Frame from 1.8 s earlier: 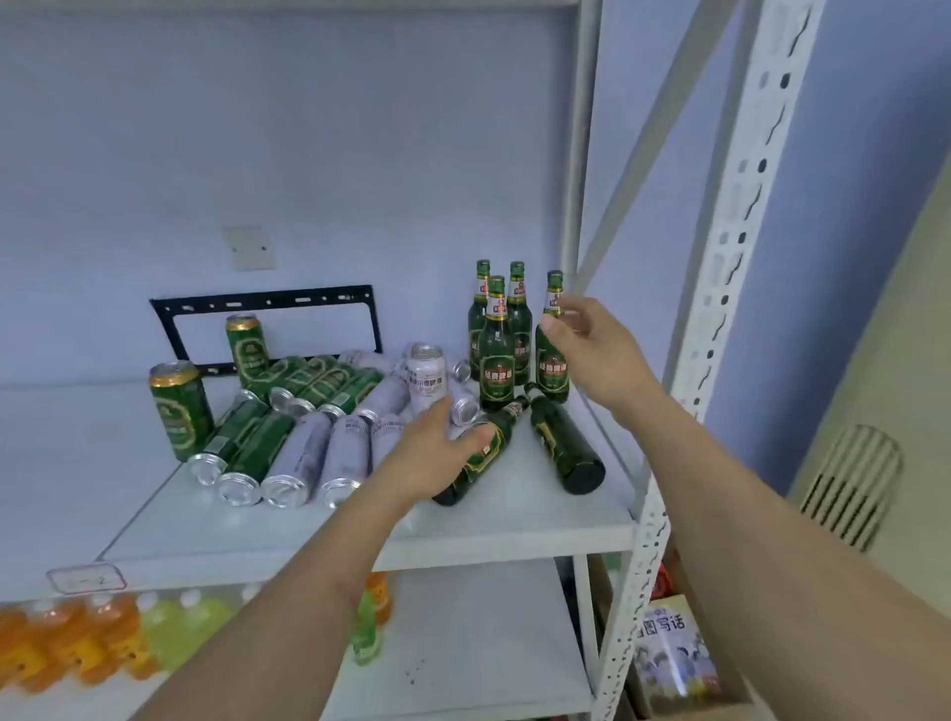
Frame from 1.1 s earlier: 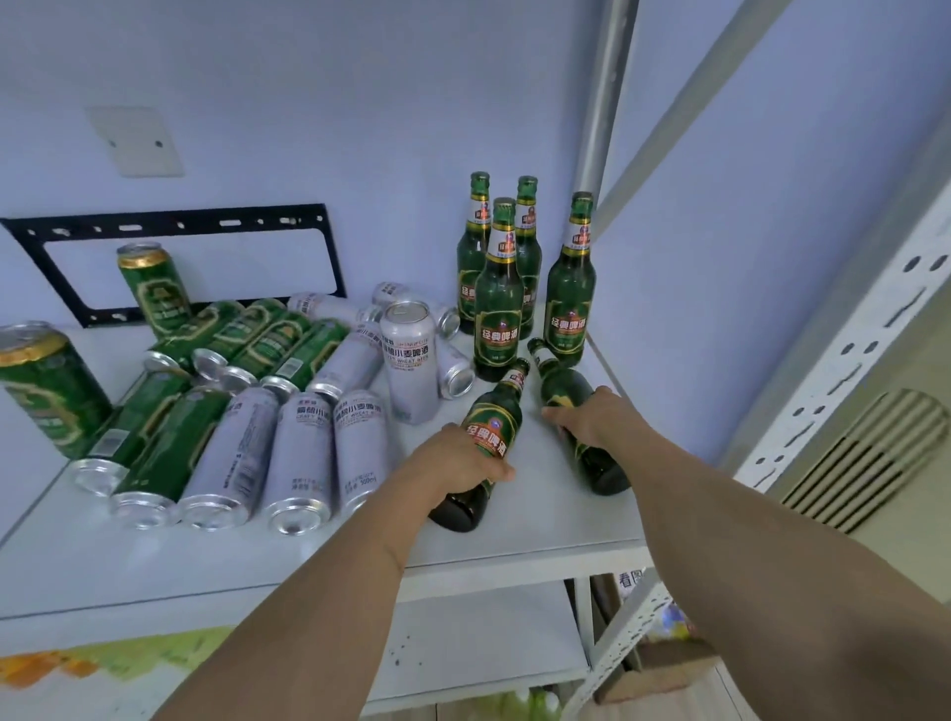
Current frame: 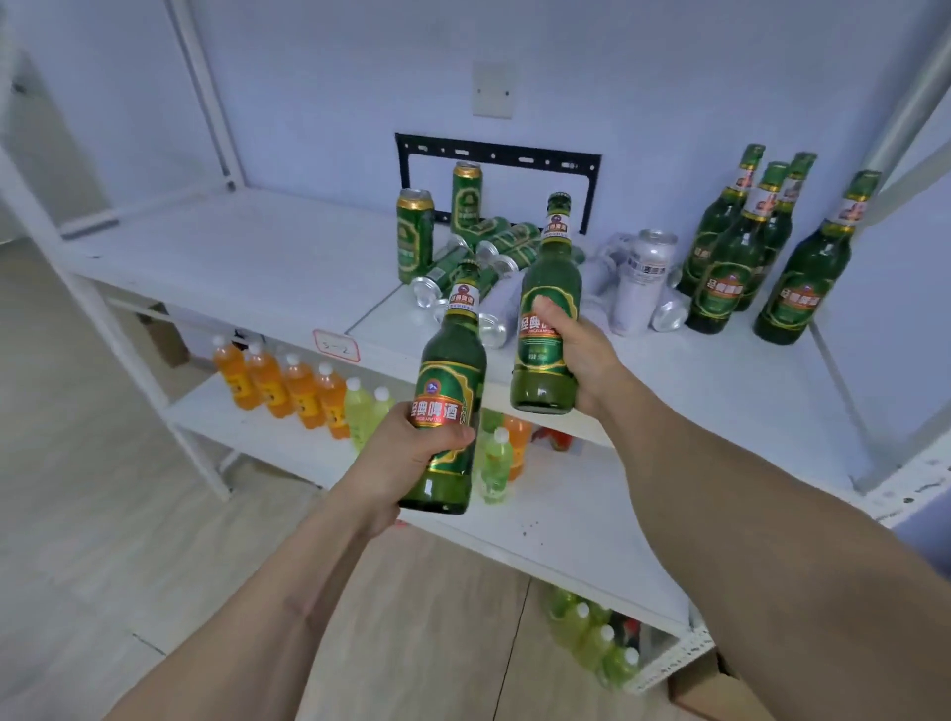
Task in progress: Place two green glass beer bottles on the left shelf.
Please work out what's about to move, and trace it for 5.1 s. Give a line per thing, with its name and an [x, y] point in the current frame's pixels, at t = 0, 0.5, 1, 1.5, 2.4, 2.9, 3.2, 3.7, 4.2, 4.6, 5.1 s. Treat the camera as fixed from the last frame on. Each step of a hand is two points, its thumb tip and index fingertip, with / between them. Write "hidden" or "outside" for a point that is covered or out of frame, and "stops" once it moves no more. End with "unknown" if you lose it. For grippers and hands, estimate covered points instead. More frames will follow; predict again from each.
green glass beer bottle: [447, 398] [199, 308] [168, 217] [174, 166] [177, 138] [184, 130] [197, 132] [244, 164] stops
green glass beer bottle: [548, 312] [321, 237] [265, 190] [259, 156] [268, 153] stops
left hand: [476, 444]/[455, 419] [240, 349]/[239, 332] [207, 256]/[200, 250] [209, 204]/[198, 200] [218, 184]/[210, 177] [233, 182]/[221, 163] [244, 182]/[233, 163] [246, 196]/[238, 186] [298, 213]/[299, 214] [367, 205]/[373, 211] [539, 224]/[549, 227]
right hand: [528, 311]/[530, 321] [303, 243]/[329, 255] [250, 194]/[270, 201] [245, 166]/[265, 166] [258, 179]/[297, 186] [252, 209]/[263, 212] [255, 211]/[267, 213] [271, 215]/[284, 219] [319, 220]/[329, 227] [395, 216]/[407, 227] [575, 255]/[590, 266]

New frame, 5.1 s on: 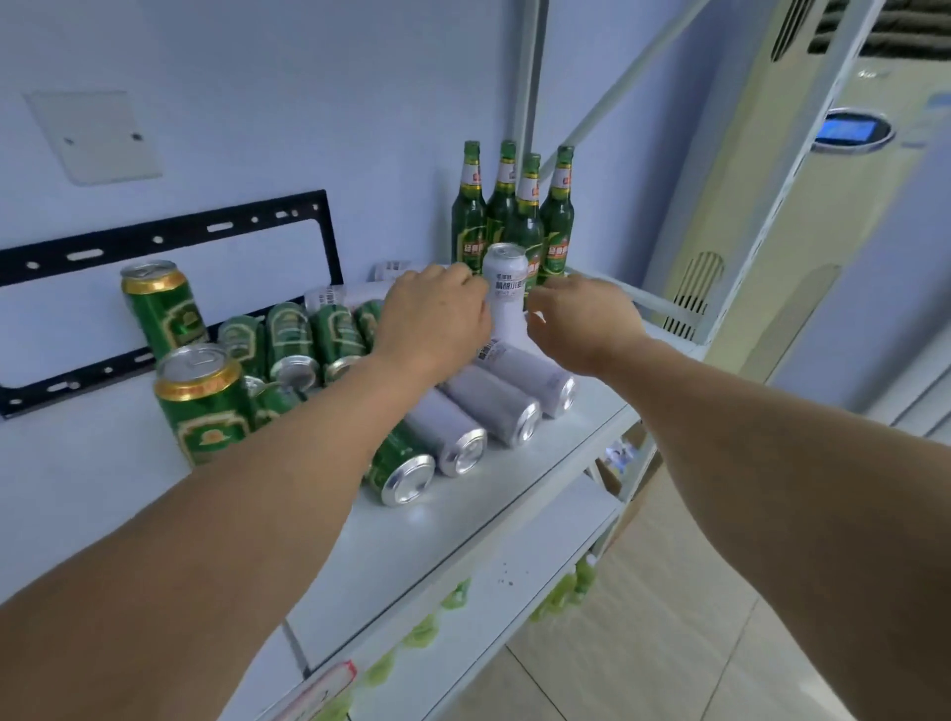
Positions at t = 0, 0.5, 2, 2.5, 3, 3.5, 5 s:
green glass beer bottle: [525, 226] [525, 226] [570, 236] [663, 333] [623, 526] outside hidden
green glass beer bottle: [556, 220] [556, 220] [590, 200] [619, 234] [497, 333] outside outside
left hand: [479, 295]/[468, 293] [584, 246]/[574, 242] [600, 254]/[557, 237] [685, 333]/[650, 327] [669, 506]/[582, 528] outside unknown
right hand: [530, 307]/[535, 309] [597, 261]/[595, 265] [579, 206]/[589, 202] [625, 238]/[606, 224] [509, 359]/[478, 319] outside outside

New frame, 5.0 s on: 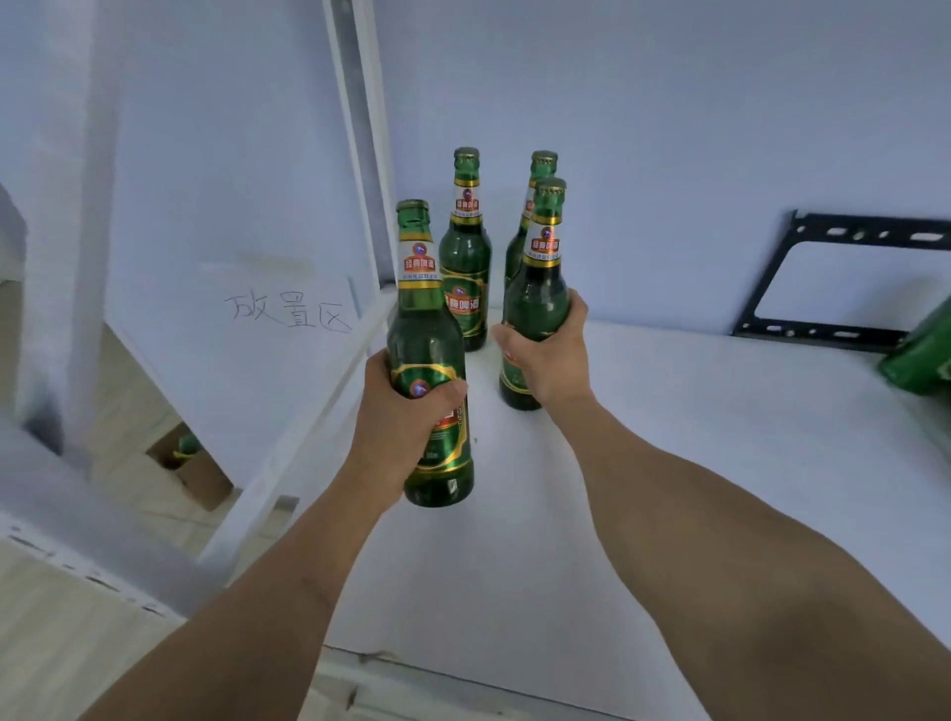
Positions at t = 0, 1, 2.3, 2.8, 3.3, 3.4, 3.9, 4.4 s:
green glass beer bottle: [428, 364] [450, 300] hidden hidden hidden hidden hidden hidden
left hand: [463, 386]/[417, 350] [481, 343]/[445, 295] outside outside outside outside outside outside
right hand: [493, 329]/[549, 291] [519, 421]/[534, 420] outside outside outside outside outside outside

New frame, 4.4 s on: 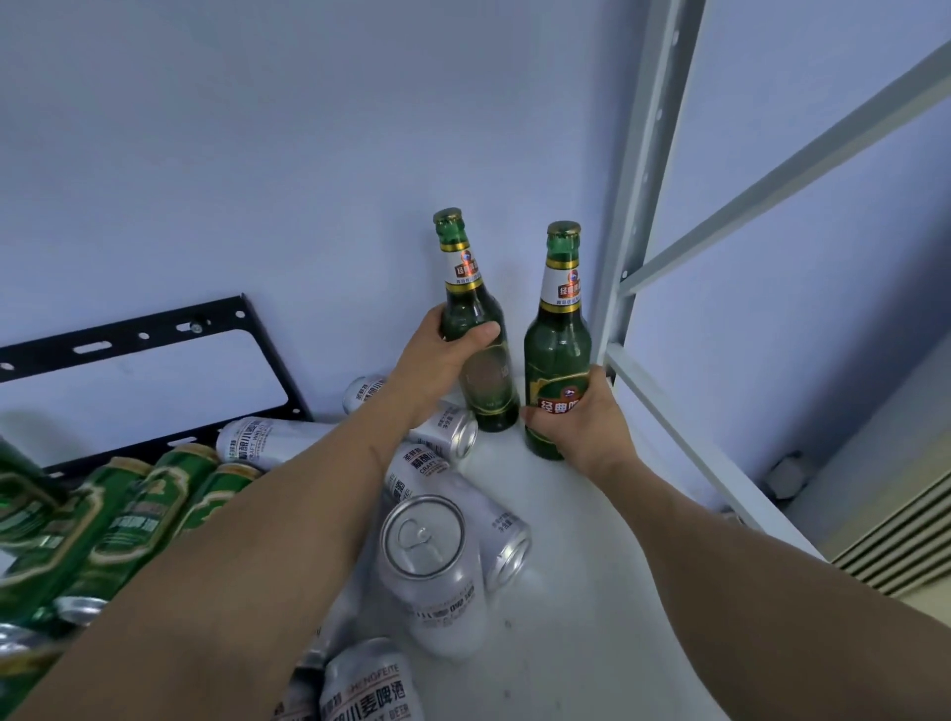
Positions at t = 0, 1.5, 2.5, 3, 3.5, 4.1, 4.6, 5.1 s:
green glass beer bottle: [477, 327] hidden hidden hidden outside outside outside outside
green glass beer bottle: [557, 349] hidden hidden hidden hidden hidden outside outside

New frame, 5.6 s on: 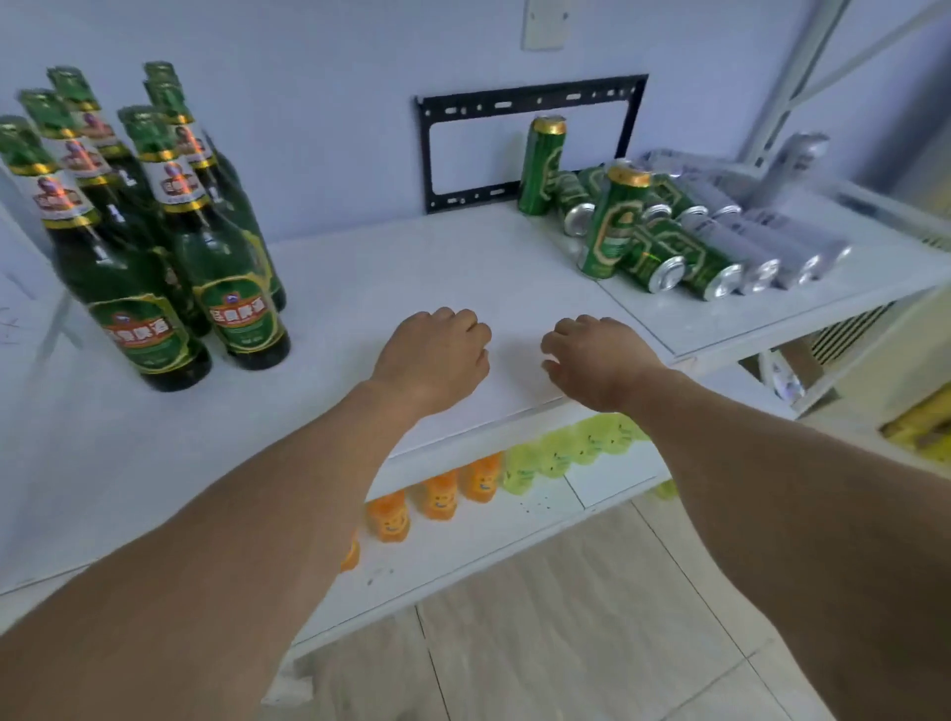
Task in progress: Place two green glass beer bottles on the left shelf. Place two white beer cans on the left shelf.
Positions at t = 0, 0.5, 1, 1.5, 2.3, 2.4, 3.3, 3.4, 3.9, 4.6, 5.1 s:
white beer can: [773, 250] [773, 250] [773, 250] [764, 260] [799, 275] [808, 273] [726, 407] [701, 415] [492, 338] [354, 262] [330, 252]
white beer can: [802, 239] [802, 239] [802, 239] [810, 237] [820, 237] [827, 227] [734, 286] [698, 287] [486, 239] [374, 198] [360, 193]
left hand: [487, 339]/[478, 330] [768, 298]/[743, 291] [811, 210]/[791, 206] [771, 210]/[738, 219] [832, 259]/[805, 268] [835, 259]/[814, 264] [766, 381]/[714, 380] [746, 385]/[680, 383] [529, 307]/[479, 311] [374, 243]/[344, 236] [356, 232]/[325, 225]
right hand: [542, 355]/[544, 345] [831, 310]/[824, 302] [877, 225]/[871, 228] [801, 202]/[787, 220] [804, 219]/[792, 235] [813, 211]/[798, 228] [726, 290]/[695, 278] [686, 289]/[663, 275] [466, 235]/[469, 226] [354, 205]/[368, 186] [340, 207]/[358, 183]

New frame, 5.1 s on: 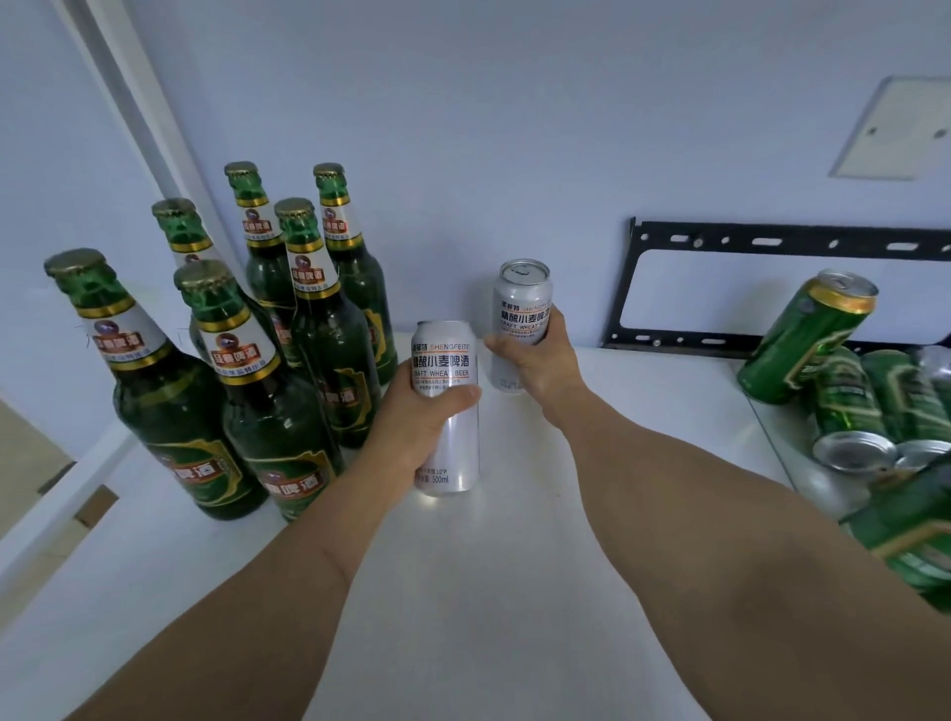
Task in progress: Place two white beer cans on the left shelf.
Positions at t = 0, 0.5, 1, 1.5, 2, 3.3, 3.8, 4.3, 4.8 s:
white beer can: [444, 406] [460, 366] [455, 328] stops
left hand: [484, 392]/[454, 365] [496, 370]/[456, 329] [488, 348]/[451, 304] [483, 411]/[441, 381] [717, 609]/[708, 599] outside outside outside outside
right hand: [486, 340]/[522, 309] [544, 419]/[550, 418] [535, 410]/[542, 410] [564, 429]/[571, 428] [833, 634]/[824, 620] outside outside outside outside

